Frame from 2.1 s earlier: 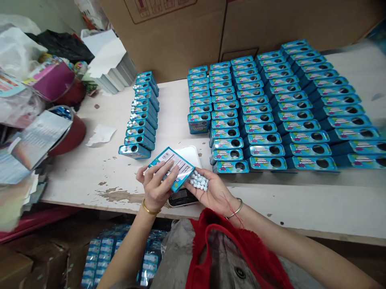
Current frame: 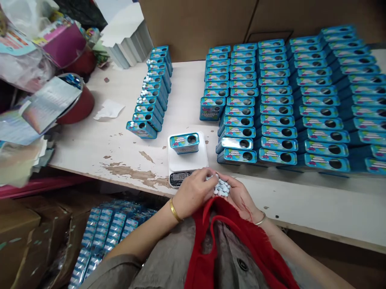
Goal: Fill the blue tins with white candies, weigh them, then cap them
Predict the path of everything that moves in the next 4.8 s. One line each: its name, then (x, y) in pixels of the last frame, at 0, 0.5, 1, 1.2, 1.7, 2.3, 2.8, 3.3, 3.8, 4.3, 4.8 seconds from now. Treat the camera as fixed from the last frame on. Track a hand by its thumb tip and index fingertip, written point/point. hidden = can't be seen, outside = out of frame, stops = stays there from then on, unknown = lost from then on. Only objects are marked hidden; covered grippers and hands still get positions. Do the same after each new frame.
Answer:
blue candy tin: (184, 142) (184, 142) (184, 142) (184, 142) (184, 142) (184, 142) (184, 142) (186, 134) (207, 112) (207, 115) (207, 115)
blue candy tin: (140, 128) (140, 128) (140, 128) (140, 128) (140, 128) (140, 128) (140, 128) (140, 128) (140, 128) (140, 127) (131, 126)
handful of white candies: (221, 188) (215, 170) (221, 179) (227, 185) (229, 188) (221, 177) (219, 177) (217, 179) (228, 178) (221, 172) (196, 168)
left hand: (216, 186)/(220, 181) (198, 151)/(199, 146) (184, 137)/(184, 138) (160, 135)/(158, 136) (164, 143)/(165, 140) (205, 165)/(210, 156) (212, 171)/(212, 172) (192, 139)/(191, 127) (209, 118)/(212, 105) (140, 133)/(137, 126) (130, 132)/(132, 132)
right hand: (217, 175)/(211, 168) (212, 158)/(203, 151) (218, 168)/(207, 162) (223, 175)/(213, 168) (226, 178)/(216, 172) (219, 165)/(210, 160) (215, 165)/(210, 159) (214, 166)/(204, 163) (223, 169)/(218, 165) (214, 166)/(208, 158) (190, 158)/(185, 157)

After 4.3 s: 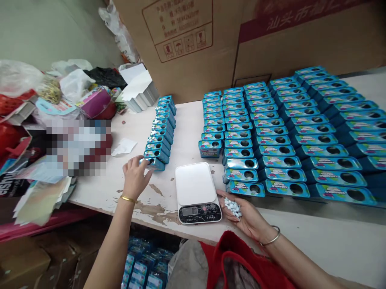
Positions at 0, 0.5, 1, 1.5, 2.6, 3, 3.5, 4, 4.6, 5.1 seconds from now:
blue candy tin: (152, 163) (144, 165) (170, 179) (166, 180) (166, 180) (166, 180) (166, 180) (212, 157) stops
blue candy tin: (154, 154) (154, 154) (154, 154) (154, 154) (154, 154) (154, 154) (154, 154) (154, 154) (154, 157) (169, 181)
handful of white candies: (232, 207) (207, 203) (218, 212) (222, 215) (199, 200) (209, 209) (210, 210) (211, 211) (208, 213) (213, 217)
left hand: (152, 169)/(150, 163) (144, 171)/(146, 170) (174, 183)/(172, 178) (223, 231)/(225, 223) (169, 187)/(172, 183) (162, 192)/(152, 173) (177, 188)/(166, 167) (211, 163)/(214, 151) (158, 162)/(157, 160) (170, 182)/(168, 182)
right hand: (224, 200)/(218, 191) (199, 192)/(194, 190) (210, 202)/(207, 202) (217, 204)/(209, 200) (197, 191)/(192, 187) (206, 199)/(201, 196) (207, 200)/(201, 199) (207, 199)/(201, 199) (204, 201)/(198, 202) (208, 206)/(200, 204)

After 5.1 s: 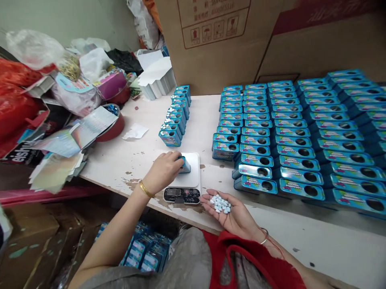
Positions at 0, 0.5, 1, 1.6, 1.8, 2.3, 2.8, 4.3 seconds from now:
blue candy tin: (182, 165) (177, 164) (177, 164) (177, 164) (177, 164) (177, 164) (180, 164) (224, 158)
blue candy tin: (169, 136) (169, 136) (169, 136) (169, 136) (169, 136) (169, 136) (169, 136) (181, 161)
handful of white candies: (221, 204) (229, 210) (227, 209) (213, 196) (210, 192) (209, 189) (209, 191) (221, 202)
left hand: (183, 166)/(180, 167) (226, 215)/(227, 205) (220, 208)/(221, 206) (174, 175)/(172, 164) (185, 174)/(183, 160) (197, 180)/(197, 180) (182, 164)/(181, 160) (180, 163)/(178, 162)
right hand: (217, 193)/(209, 191) (222, 195)/(214, 190) (220, 198)/(217, 192) (210, 186)/(201, 182) (208, 183)/(198, 178) (208, 179)/(199, 172) (207, 181)/(197, 176) (217, 191)/(206, 187)

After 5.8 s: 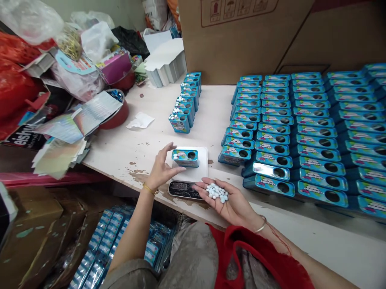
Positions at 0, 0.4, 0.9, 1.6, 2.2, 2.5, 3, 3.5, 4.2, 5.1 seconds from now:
blue candy tin: (185, 157) (197, 164) (193, 164) (187, 156) stops
handful of white candies: (217, 193) (212, 179) (214, 178) (225, 189) (230, 201) (232, 204) (227, 194) (223, 189) (230, 202) (222, 200)
left hand: (186, 170)/(175, 144) (192, 170)/(200, 165) (190, 172)/(202, 170) (190, 163)/(184, 149) (229, 210)/(230, 203) (228, 209)/(228, 208) (219, 195)/(223, 195) (193, 158)/(195, 154) (168, 155)/(170, 154) (219, 190)/(218, 190)
right hand: (213, 181)/(204, 179) (211, 166)/(206, 161) (211, 166)/(206, 161) (223, 180)/(215, 174) (226, 188)/(218, 184) (226, 191)/(220, 186) (225, 182)/(219, 177) (223, 177)/(214, 173) (225, 191)/(218, 186) (217, 182)/(214, 193)

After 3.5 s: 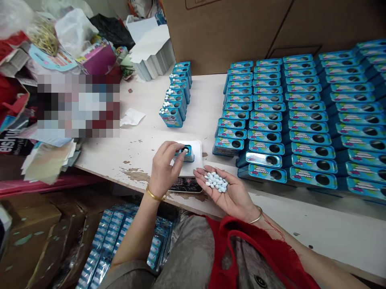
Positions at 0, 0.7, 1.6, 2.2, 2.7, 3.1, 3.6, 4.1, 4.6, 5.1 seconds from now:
blue candy tin: (184, 153) (184, 153) (184, 153) (183, 153) (223, 152) stops
blue candy tin: (171, 116) (171, 116) (171, 116) (171, 116) (171, 116) (169, 115) (183, 153) (177, 153) stops
handful of white candies: (216, 181) (223, 194) (215, 193) (220, 194) (222, 197) (221, 196) (221, 201) (222, 198) (221, 193) (210, 183)
left hand: (183, 153)/(185, 149) (157, 152)/(159, 151) (211, 183)/(211, 184) (189, 159)/(189, 146) (224, 154)/(226, 137) (170, 119)/(170, 117) (183, 154)/(181, 154) (142, 153)/(140, 143) (152, 161)/(154, 154) (183, 168)/(172, 147)
right hand: (215, 170)/(206, 167) (218, 183)/(211, 179) (209, 175)/(206, 186) (212, 177)/(203, 184) (214, 179)/(204, 187) (213, 178)/(203, 186) (212, 185)/(204, 192) (217, 186)/(208, 184) (216, 183)/(207, 179) (207, 173)/(197, 170)

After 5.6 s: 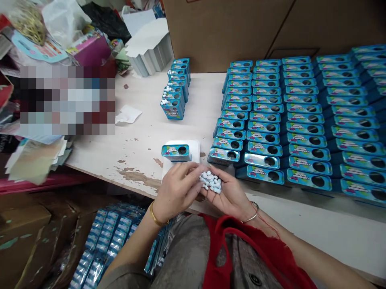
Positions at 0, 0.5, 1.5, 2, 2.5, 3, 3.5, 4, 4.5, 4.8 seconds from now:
blue candy tin: (176, 152) (176, 152) (176, 152) (176, 152) (176, 152) (197, 164) (222, 166) stops
blue candy tin: (172, 108) (172, 108) (172, 108) (172, 108) (172, 108) (172, 108) (172, 108) (171, 109) (181, 154) (176, 155)
handful of white candies: (211, 181) (211, 179) (230, 197) (230, 201) (224, 195) (225, 200) (227, 201) (227, 200) (229, 213) (234, 218)
left hand: (199, 183)/(208, 164) (203, 178)/(207, 177) (225, 200)/(224, 201) (221, 205)/(222, 204) (195, 174)/(198, 168) (198, 169)/(204, 154) (206, 135)/(203, 119) (171, 113)/(170, 114) (184, 155)/(181, 152) (155, 152)/(152, 147)
right hand: (209, 167)/(200, 165) (208, 166)/(201, 161) (224, 184)/(214, 176) (225, 188)/(217, 180) (221, 184)/(212, 178) (218, 189)/(209, 189) (218, 188)/(210, 190) (219, 186)/(211, 188) (220, 200)/(211, 201) (223, 201)/(221, 207)

